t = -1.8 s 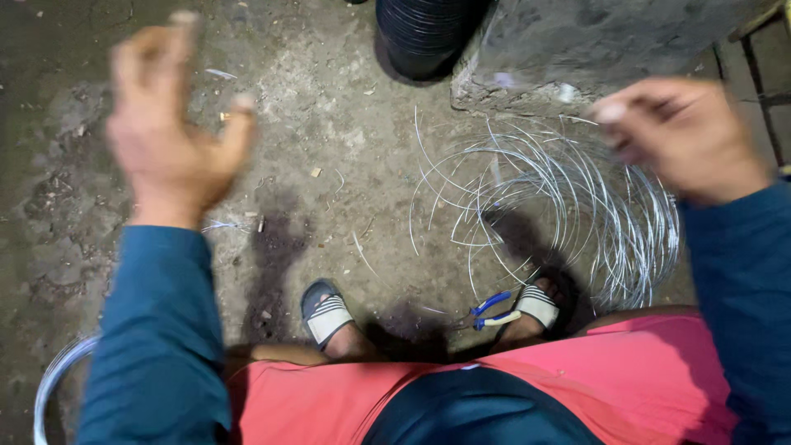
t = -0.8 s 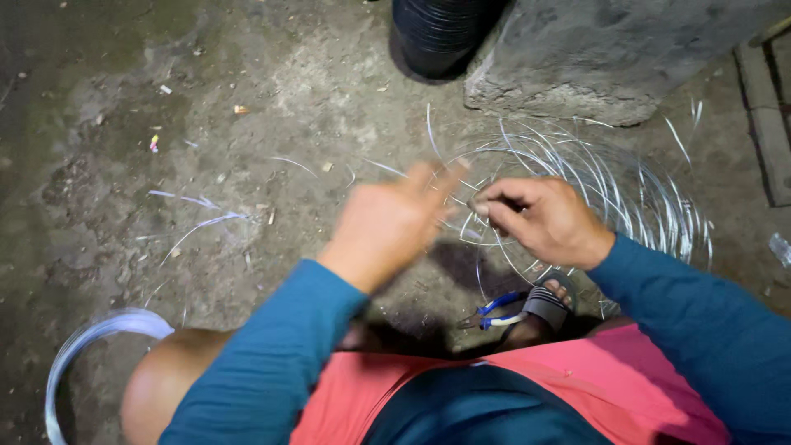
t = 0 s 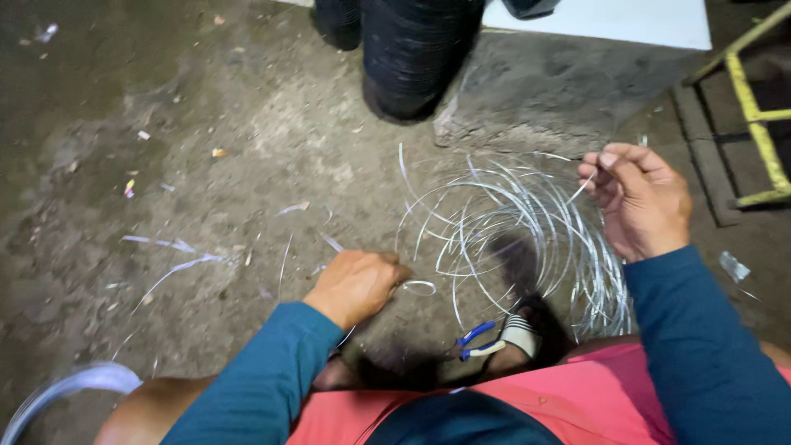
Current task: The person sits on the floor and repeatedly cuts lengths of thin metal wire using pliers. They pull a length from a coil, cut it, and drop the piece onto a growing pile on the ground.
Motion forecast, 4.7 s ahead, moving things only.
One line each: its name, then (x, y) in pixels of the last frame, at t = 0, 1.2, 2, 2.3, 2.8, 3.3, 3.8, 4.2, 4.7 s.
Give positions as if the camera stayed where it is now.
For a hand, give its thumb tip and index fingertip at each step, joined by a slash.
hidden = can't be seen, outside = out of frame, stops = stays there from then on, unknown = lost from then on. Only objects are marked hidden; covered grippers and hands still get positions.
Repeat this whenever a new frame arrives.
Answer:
thin metal wire strands: (420, 287) (401, 211) (453, 233) (454, 230) (455, 235) (460, 242) (453, 239) stops
left hand: (388, 283)/(400, 277) (384, 203)/(394, 199) (446, 249)/(444, 235) (444, 247)/(446, 233) (444, 248)/(446, 235) (453, 253)/(455, 242) (445, 249)/(445, 241) (443, 250)/(443, 246) (441, 251)/(445, 251)
right hand: (611, 158)/(609, 150) (453, 275)/(437, 269) (476, 217)/(470, 222) (481, 215)/(477, 223) (501, 210)/(482, 215) (507, 218)/(485, 225) (494, 218)/(476, 225) (496, 218)/(476, 217) (493, 235)/(485, 224)

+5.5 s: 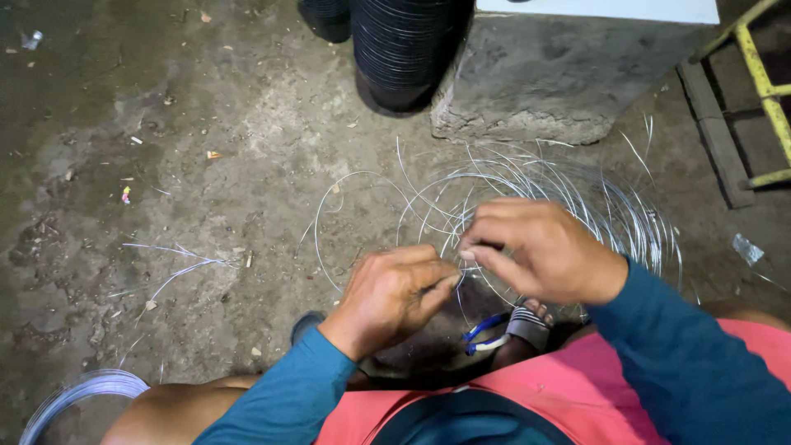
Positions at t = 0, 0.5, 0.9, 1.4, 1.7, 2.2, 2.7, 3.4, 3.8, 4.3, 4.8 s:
thin metal wire strands: (460, 266) (449, 263) (473, 278) (449, 262) (472, 275) (452, 259) (453, 259) (456, 259) (449, 254) (463, 265) (460, 274)
left hand: (453, 283)/(454, 272) (443, 260)/(444, 251) (461, 287)/(464, 278) (441, 261)/(442, 253) (460, 287)/(464, 276) (443, 265)/(446, 253) (444, 260)/(445, 247) (448, 267)/(451, 258) (438, 256)/(443, 242) (450, 275)/(452, 271) (452, 280)/(460, 284)
right hand: (475, 258)/(478, 251) (467, 275)/(466, 265) (482, 263)/(475, 263) (465, 268)/(465, 260) (481, 263)/(483, 262) (468, 269)/(459, 269) (466, 263)/(470, 256) (465, 260)/(461, 264) (462, 254)/(454, 261) (475, 264)/(469, 261) (477, 275)/(470, 270)

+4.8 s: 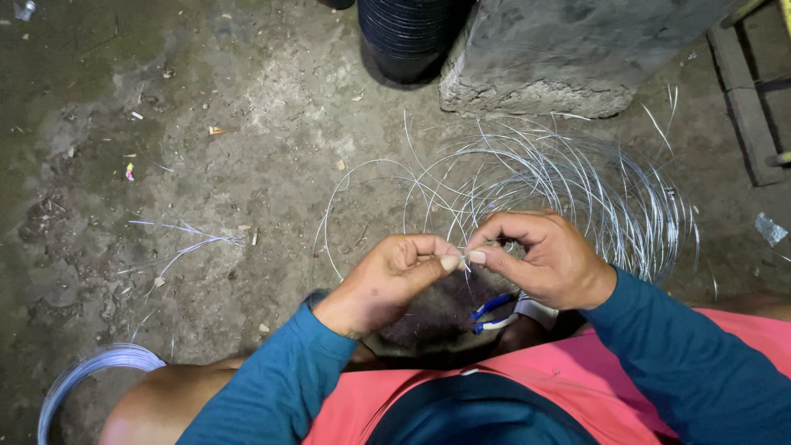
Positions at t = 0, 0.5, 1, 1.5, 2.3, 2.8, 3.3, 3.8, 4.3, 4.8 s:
thin metal wire strands: (462, 257) (462, 252) (461, 255) (462, 258) (457, 253) (462, 265) (466, 263) (467, 262) (455, 197) (349, 181)
left hand: (454, 263)/(463, 267) (449, 272)/(455, 252) (454, 270)/(454, 257) (454, 257)/(459, 265) (450, 262)/(451, 269) (454, 277)/(456, 265) (455, 275)/(455, 264) (458, 274)/(456, 265) (447, 241)/(452, 223) (336, 167)/(354, 161)
right hand: (480, 257)/(473, 252) (478, 252)/(475, 251) (477, 257)/(474, 254) (475, 263)/(473, 255) (467, 259)/(467, 241) (480, 271)/(475, 273) (486, 268)/(478, 275) (478, 265)/(480, 281) (489, 218)/(493, 216) (457, 291)/(463, 285)

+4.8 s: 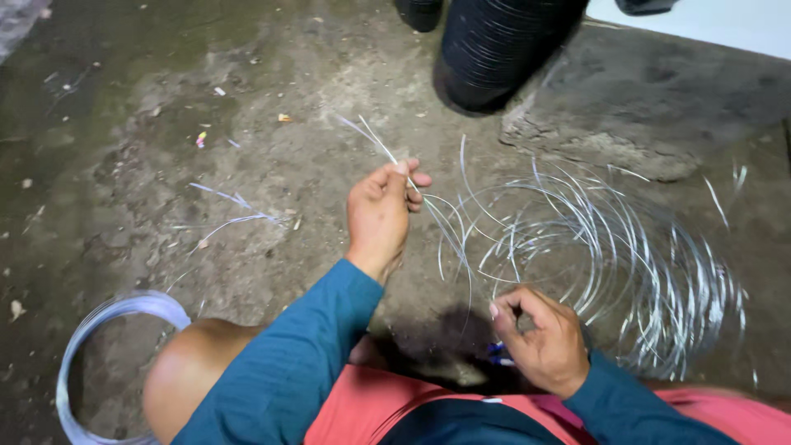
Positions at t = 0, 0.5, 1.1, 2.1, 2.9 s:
thin metal wire strands: (410, 183) (385, 175) (393, 173) (422, 212) (445, 252)
blue and white handled pliers: (499, 355) (499, 355) (506, 352) (490, 267) (485, 248)
left hand: (403, 167)/(419, 165) (382, 157)/(395, 157) (400, 159)/(411, 172) (422, 207)/(438, 213) (449, 260)/(463, 274)
right hand: (495, 311)/(502, 307) (488, 327)/(489, 306) (526, 373)/(516, 363) (501, 283)/(473, 274) (484, 272)/(477, 254)

